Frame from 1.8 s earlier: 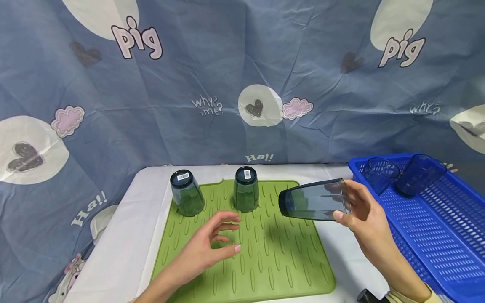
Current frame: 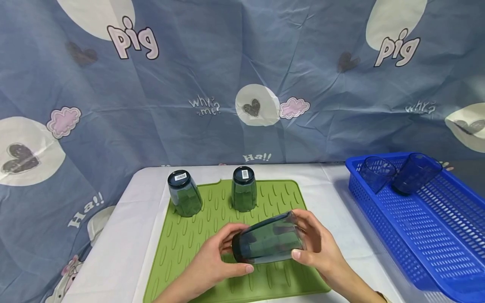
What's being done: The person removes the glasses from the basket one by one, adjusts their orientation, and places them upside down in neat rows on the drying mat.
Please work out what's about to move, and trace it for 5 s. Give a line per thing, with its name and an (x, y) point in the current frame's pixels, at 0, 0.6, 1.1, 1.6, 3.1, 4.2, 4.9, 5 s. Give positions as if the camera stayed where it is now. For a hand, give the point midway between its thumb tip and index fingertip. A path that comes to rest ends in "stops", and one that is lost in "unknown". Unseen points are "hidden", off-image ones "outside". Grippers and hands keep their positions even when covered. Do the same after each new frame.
translucent blue drinking glass: (266, 240) (264, 239) (260, 234) (254, 227) (236, 219) (252, 223) (265, 217) (267, 215)
left hand: (246, 244) (243, 241) (238, 237) (231, 231) (217, 219) (240, 212) (261, 205) (263, 203)
right hand: (286, 229) (285, 229) (287, 228) (305, 216) (323, 201) stops

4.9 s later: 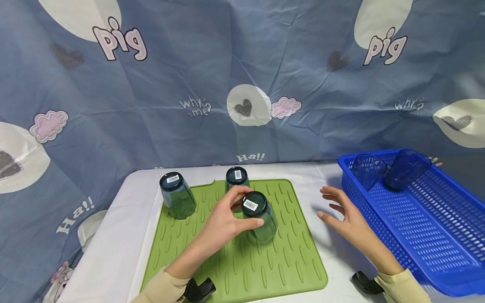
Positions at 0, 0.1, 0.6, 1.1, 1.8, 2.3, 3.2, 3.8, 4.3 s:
translucent blue drinking glass: (259, 218) (261, 216) (267, 211) (274, 200) (280, 187) stops
left hand: (254, 205) (257, 204) (268, 199) (276, 186) (281, 175) (281, 175) (279, 171) stops

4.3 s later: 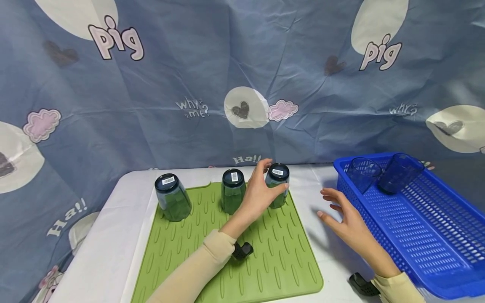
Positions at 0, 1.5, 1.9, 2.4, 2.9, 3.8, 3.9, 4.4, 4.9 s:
left hand: (275, 171) (244, 204) (227, 220) (213, 236) (217, 252) stops
right hand: (314, 201) (311, 202) (310, 202) (305, 206) (302, 212) (331, 212) (335, 209) (345, 191) (352, 173)

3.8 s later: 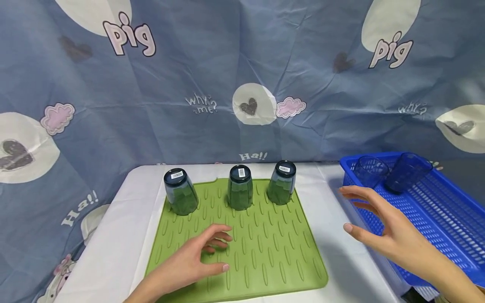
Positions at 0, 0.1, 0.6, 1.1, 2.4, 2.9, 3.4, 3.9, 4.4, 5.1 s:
translucent blue drinking glass: (368, 173) (368, 173) (368, 173) (368, 173) (368, 173) (368, 173) (369, 173) (371, 174) (376, 172) (388, 166)
left hand: (226, 247) (226, 247) (226, 246) (226, 247) (232, 255) (233, 256) (232, 257) (231, 256) (230, 254) (224, 247)
right hand: (338, 208) (342, 205) (352, 188) (359, 170) (366, 159) (363, 165) (365, 168) (367, 168) (373, 165) (391, 154)

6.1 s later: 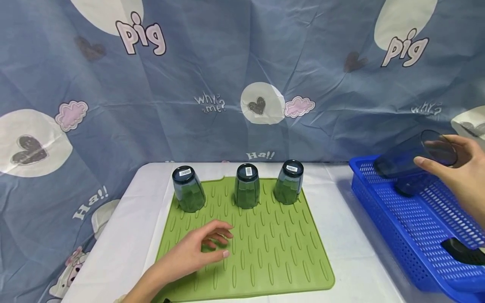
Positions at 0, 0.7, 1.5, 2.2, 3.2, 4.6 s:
translucent blue drinking glass: (414, 156) (394, 164) (363, 183) (332, 196) (297, 211) (267, 240)
left hand: (226, 240) (225, 239) (224, 236) (223, 234) (233, 237) (244, 245)
right hand: (423, 147) (406, 159) (375, 182) (343, 196) (312, 207) (283, 229)

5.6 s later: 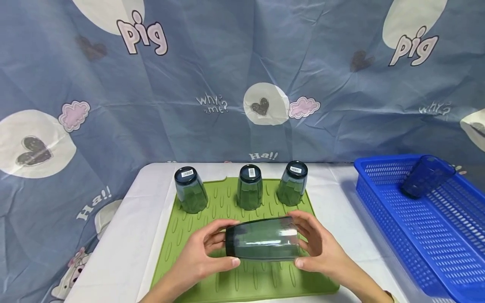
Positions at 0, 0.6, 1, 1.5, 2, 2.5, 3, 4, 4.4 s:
translucent blue drinking glass: (262, 239) (254, 234) (246, 227) (237, 225) (229, 228) (221, 233) (212, 230) (192, 224) (189, 222)
left hand: (235, 240) (226, 234) (220, 228) (213, 223) (210, 220) (205, 219) (197, 214) (183, 206) (181, 206)
right hand: (286, 234) (295, 227) (297, 224) (298, 223) (300, 221) (302, 218) (303, 216) stops

